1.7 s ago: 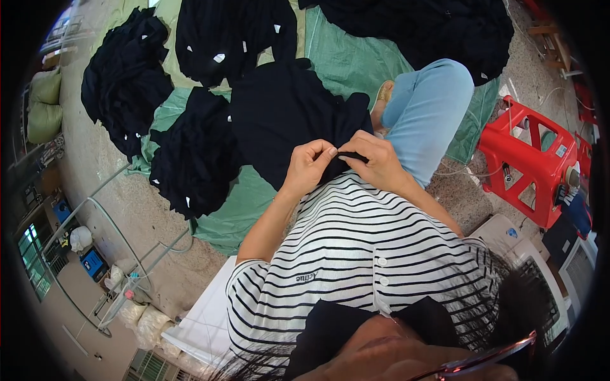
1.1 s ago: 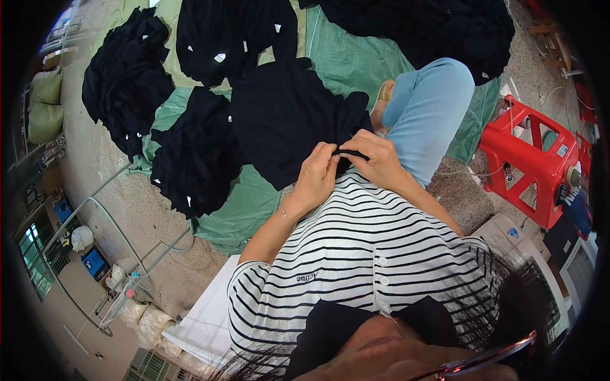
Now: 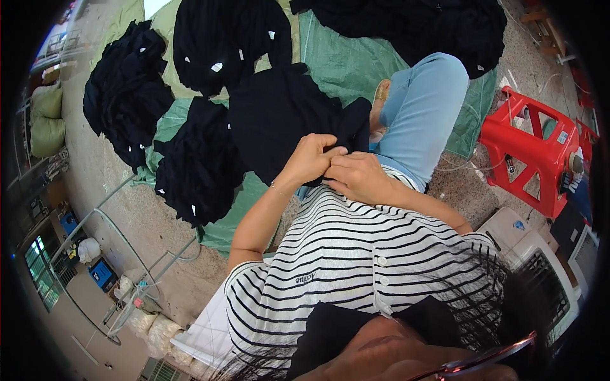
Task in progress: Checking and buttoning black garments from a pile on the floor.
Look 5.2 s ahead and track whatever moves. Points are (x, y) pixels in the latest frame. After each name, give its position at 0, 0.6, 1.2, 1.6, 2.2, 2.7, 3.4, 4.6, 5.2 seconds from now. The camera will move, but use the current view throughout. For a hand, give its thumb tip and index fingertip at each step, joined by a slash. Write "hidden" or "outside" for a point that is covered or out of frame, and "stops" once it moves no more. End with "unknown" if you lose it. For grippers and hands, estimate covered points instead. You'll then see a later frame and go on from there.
black buttoned garment: (295, 122) (297, 122) (296, 125) (296, 125) (295, 126) (295, 127) (294, 128) (298, 116) (305, 107)
left hand: (342, 149)/(324, 157) (330, 133)/(331, 141) (332, 146)/(324, 158) (332, 153)/(328, 155) (336, 159)/(331, 157) (335, 161)/(332, 162) (332, 160)/(327, 170) (312, 126)/(315, 134) (308, 115)/(313, 116)
right hand: (328, 184)/(332, 177) (345, 156)/(345, 150) (345, 154)/(344, 145) (344, 158)/(341, 150) (346, 157)/(344, 151) (347, 156)/(345, 149) (342, 143)/(341, 148) (343, 169)/(342, 141) (333, 158)/(337, 153)

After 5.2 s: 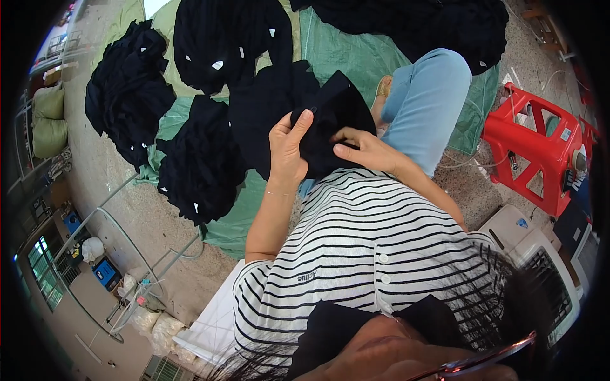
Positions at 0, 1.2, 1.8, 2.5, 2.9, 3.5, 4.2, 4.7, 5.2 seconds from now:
black buttoned garment: (305, 103) (300, 114) (299, 119) (299, 121) (295, 122) (384, 184) (59, 104) hidden hidden
black buttoned garment: hidden hidden hidden hidden hidden hidden (289, 115) (285, 119) (254, 73)
left hand: (308, 111)/(312, 112) (329, 133)/(326, 139) (330, 144)/(329, 148) (333, 152)/(333, 153) (333, 142)/(333, 146) (303, 183)/(317, 158) (278, 122)/(263, 112) (254, 118)/(236, 110) (189, 131)/(181, 129)
right hand: (333, 154)/(338, 150) (343, 145)/(343, 136) (346, 153)/(340, 141) (347, 152)/(344, 143) (338, 137)/(333, 135) (515, 97)/(517, 62) (350, 109)/(337, 94) (308, 78)/(300, 67) (397, 11)/outside

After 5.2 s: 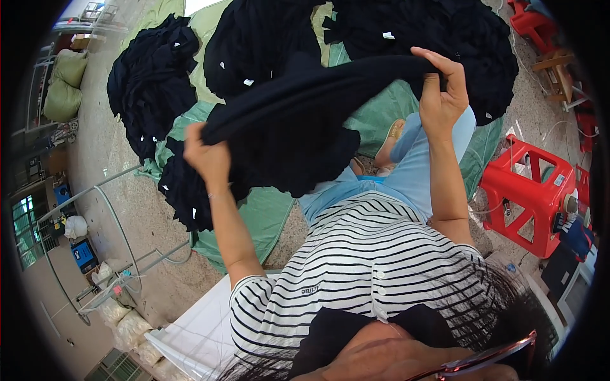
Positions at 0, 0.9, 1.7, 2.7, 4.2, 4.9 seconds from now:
black buttoned garment: (305, 90) (314, 160) (330, 154) (337, 160) (327, 144) (325, 147)
left hand: (218, 131)/(211, 127) (291, 157)/(291, 157) (328, 163)/(321, 159) (336, 140)/(333, 140) (350, 167)/(347, 169) (350, 174)/(352, 172)
right hand: (428, 63)/(428, 53) (332, 132)/(336, 128) (347, 203)/(347, 199) (350, 177)/(352, 171) (362, 174)/(362, 163) (359, 174)/(359, 166)

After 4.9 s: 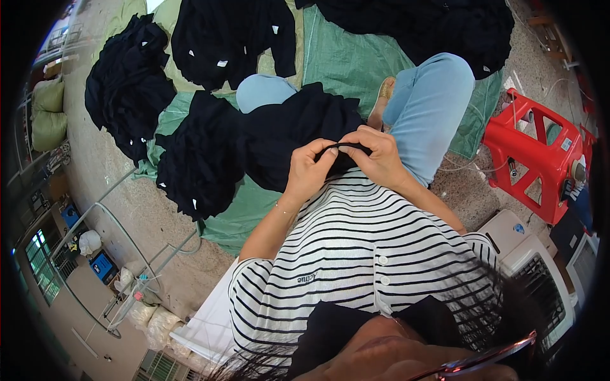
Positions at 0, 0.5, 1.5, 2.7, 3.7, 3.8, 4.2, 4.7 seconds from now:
black buttoned garment: (300, 129) (298, 128) (297, 131) (284, 131) (297, 128) stops
left hand: (336, 150)/(338, 147) (330, 142)/(334, 147) (332, 154)/(334, 150) (326, 122)/(329, 131) (333, 145)/(332, 150) (333, 144)/(333, 149) (338, 151)/(333, 151) (335, 155)/(333, 150)

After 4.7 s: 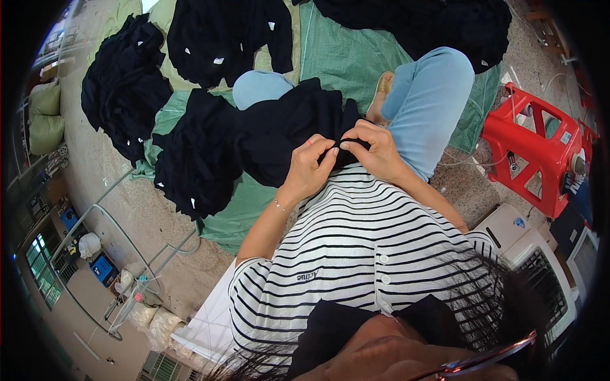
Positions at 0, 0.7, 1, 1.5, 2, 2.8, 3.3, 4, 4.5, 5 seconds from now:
black buttoned garment: (295, 126) (293, 129) (294, 130) (293, 128) (291, 124) (285, 126) (281, 126) (290, 123) stops
left hand: (334, 149)/(332, 145) (338, 152)/(338, 146) (337, 157)/(337, 157) (326, 141)/(329, 150) (339, 125)/(340, 134) (318, 105)/(328, 117) (310, 107)/(318, 108) (337, 127)/(338, 129) (336, 141)/(332, 145) (339, 151)/(337, 146)
right hand: (346, 145)/(347, 139) (344, 141)/(346, 144) (343, 144)/(346, 145) (339, 144)/(343, 146) (340, 169)/(344, 154) (343, 151)/(343, 144) (345, 140)/(344, 137) (349, 137)/(348, 132) (351, 147)/(348, 139) (350, 148)/(347, 142)

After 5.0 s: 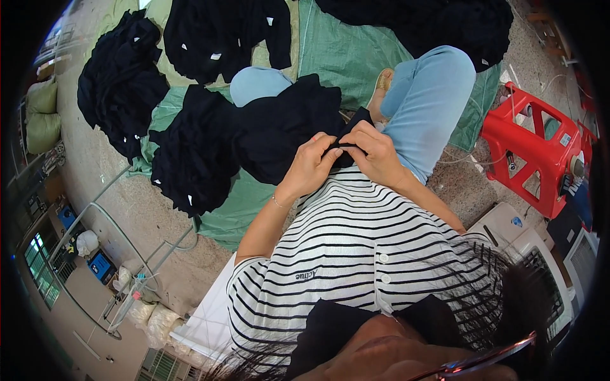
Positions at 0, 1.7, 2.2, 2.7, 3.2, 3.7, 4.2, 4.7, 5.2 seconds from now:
black buttoned garment: (289, 124) (82, 86) hidden hidden hidden hidden hidden hidden hidden
black buttoned garment: hidden (291, 121) (291, 121) (293, 126) (283, 121) (271, 108) (272, 113) (265, 117) (310, 112)
left hand: (338, 149)/(336, 144) (42, 124)/(37, 138) (313, 163)/(296, 119) (235, 150)/(238, 148) (204, 151)/(200, 150) (300, 102)/(300, 100) (316, 104)/(315, 97) (305, 101)/(304, 107) (304, 105)/(303, 110)
right hand: (350, 147)/(346, 140) (409, 78)/(409, 56) (346, 104)/(330, 93) (368, 66)/(375, 68) (323, 69)/(325, 58) (333, 97)/(323, 82) (345, 83)/(344, 77) (317, 126)/(321, 110) (321, 143)/(322, 131)

